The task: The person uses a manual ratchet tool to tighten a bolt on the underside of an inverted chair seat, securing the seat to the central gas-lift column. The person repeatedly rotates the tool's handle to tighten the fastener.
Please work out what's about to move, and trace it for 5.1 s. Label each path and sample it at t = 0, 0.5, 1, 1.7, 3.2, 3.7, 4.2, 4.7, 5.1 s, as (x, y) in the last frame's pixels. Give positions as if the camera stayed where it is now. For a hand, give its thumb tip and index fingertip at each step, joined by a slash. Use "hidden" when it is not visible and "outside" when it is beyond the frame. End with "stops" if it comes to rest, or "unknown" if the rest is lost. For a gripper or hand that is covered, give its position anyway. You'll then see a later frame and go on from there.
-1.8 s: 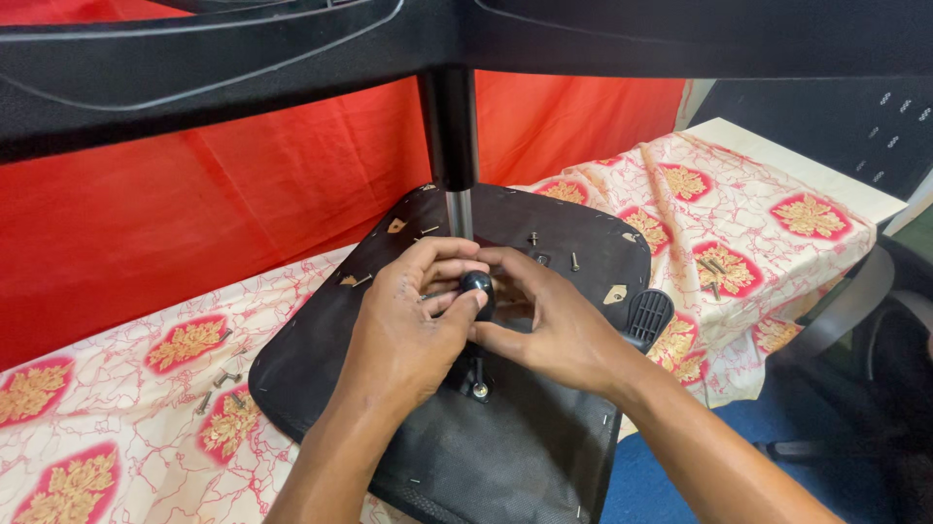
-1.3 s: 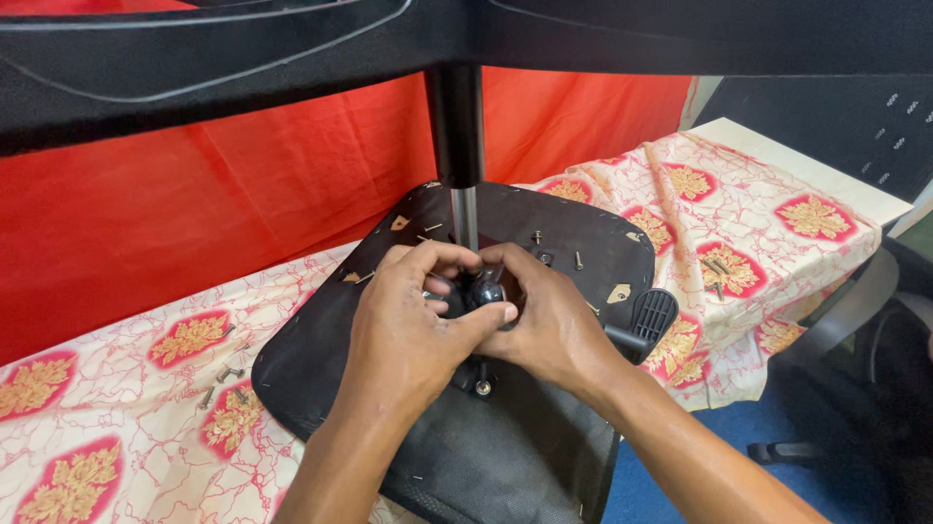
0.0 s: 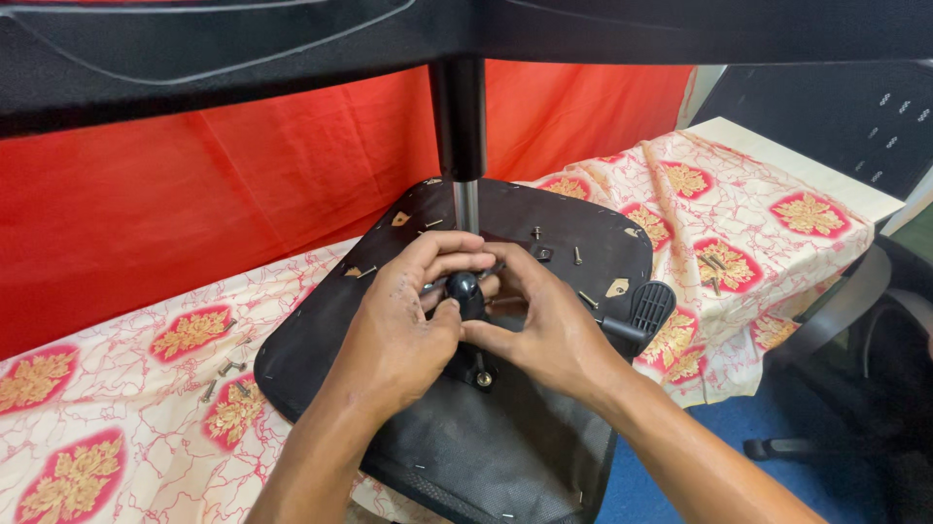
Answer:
black-handled ratchet screwdriver: (465, 297) (485, 306) (475, 304) (466, 302) (461, 310) (463, 313) (464, 305) (475, 311) (464, 311)
left hand: (461, 306)/(483, 249) (495, 322)/(468, 290) (481, 320)/(478, 258) (458, 308)/(461, 264) (459, 321)/(471, 283) (476, 327)/(472, 294) (493, 317)/(455, 278) (489, 319)/(478, 291) (460, 319)/(479, 284)
right hand: (464, 331)/(466, 256) (464, 342)/(476, 268) (466, 332)/(471, 261) (458, 330)/(452, 269) (455, 342)/(454, 262) (460, 349)/(464, 278) (457, 337)/(462, 266) (461, 342)/(468, 289) (463, 344)/(469, 306)

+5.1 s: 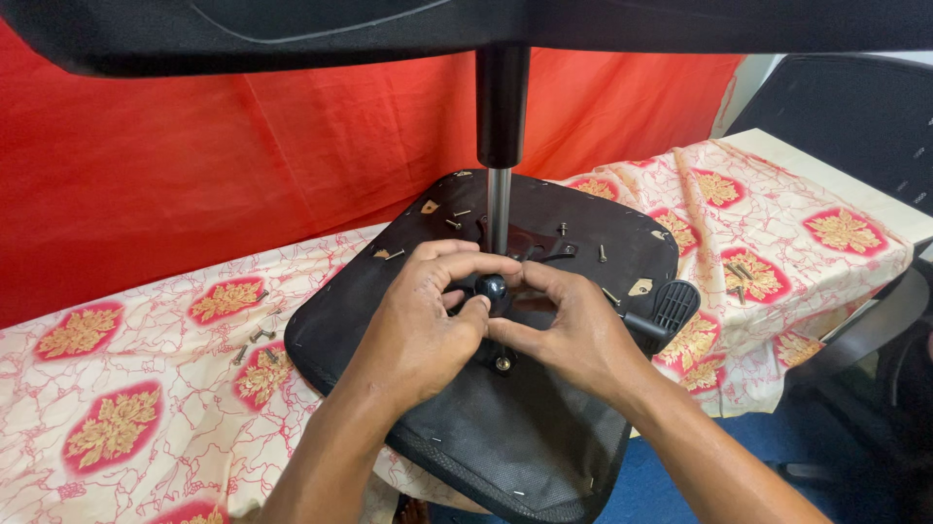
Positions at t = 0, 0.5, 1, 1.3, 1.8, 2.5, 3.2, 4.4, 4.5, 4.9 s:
black-handled ratchet screwdriver: (491, 295) (494, 297) (498, 292) (504, 300) (495, 293) (493, 282) (482, 278) (491, 277) (484, 271) (477, 276)
left hand: (489, 302)/(509, 269) (515, 305)/(510, 280) (512, 305)/(496, 243) (542, 313)/(502, 281) (495, 302)/(519, 261) (502, 285)/(497, 250) (493, 318)/(486, 291) (485, 321)/(500, 310) (481, 318)/(497, 301) (501, 322)/(479, 270)
right hand: (488, 327)/(495, 291) (489, 325)/(509, 293) (494, 320)/(511, 304) (489, 323)/(535, 303) (493, 318)/(496, 279) (501, 299)/(499, 246) (457, 296)/(490, 268) (432, 278)/(445, 241) (445, 280)/(437, 247) (453, 279)/(453, 259)

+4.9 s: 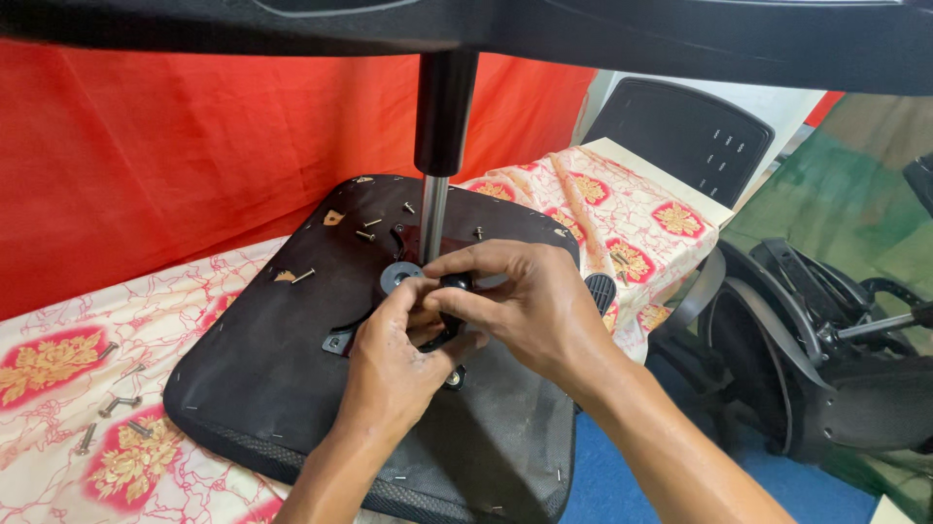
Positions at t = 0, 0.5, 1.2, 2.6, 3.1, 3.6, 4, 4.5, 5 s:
black-handled ratchet screwdriver: (455, 294) (473, 288) (474, 287) (459, 287) (479, 284) (478, 291) (498, 296) (491, 292) (494, 308)
left hand: (479, 339)/(444, 288) (459, 332)/(469, 300) (473, 324)/(468, 298) (473, 319)/(442, 280) (468, 316)/(474, 289) (490, 331)/(464, 282) (501, 334)/(468, 288) (472, 320)/(474, 288) (497, 354)/(470, 296)
right hand: (444, 300)/(434, 279) (473, 291)/(433, 272) (466, 288)/(445, 267) (443, 294)/(476, 279) (476, 294)/(454, 267) (452, 295)/(471, 279) (446, 286)/(494, 299) (472, 321)/(498, 305) (455, 311)/(543, 317)

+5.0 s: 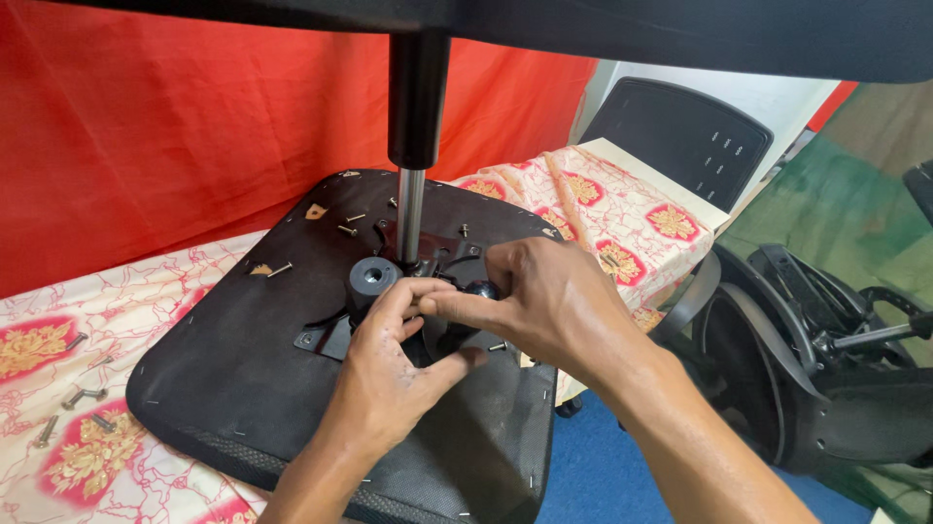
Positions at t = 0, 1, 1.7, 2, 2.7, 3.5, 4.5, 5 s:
black-handled ratchet screwdriver: (472, 307) (463, 300) (459, 289) (458, 291) (452, 291) (447, 297) (452, 297) (454, 292)
left hand: (476, 355)/(449, 295) (477, 343)/(449, 305) (449, 331)/(452, 303) (467, 341)/(443, 288) (458, 336)/(441, 286) (466, 339)/(437, 292) (466, 340)/(441, 299) (450, 333)/(458, 294)
right hand: (431, 310)/(522, 318) (439, 304)/(510, 314) (471, 296)/(451, 256) (453, 301)/(478, 285) (453, 303)/(459, 270) (445, 309)/(460, 284) (430, 304)/(461, 282) (453, 295)/(442, 261)

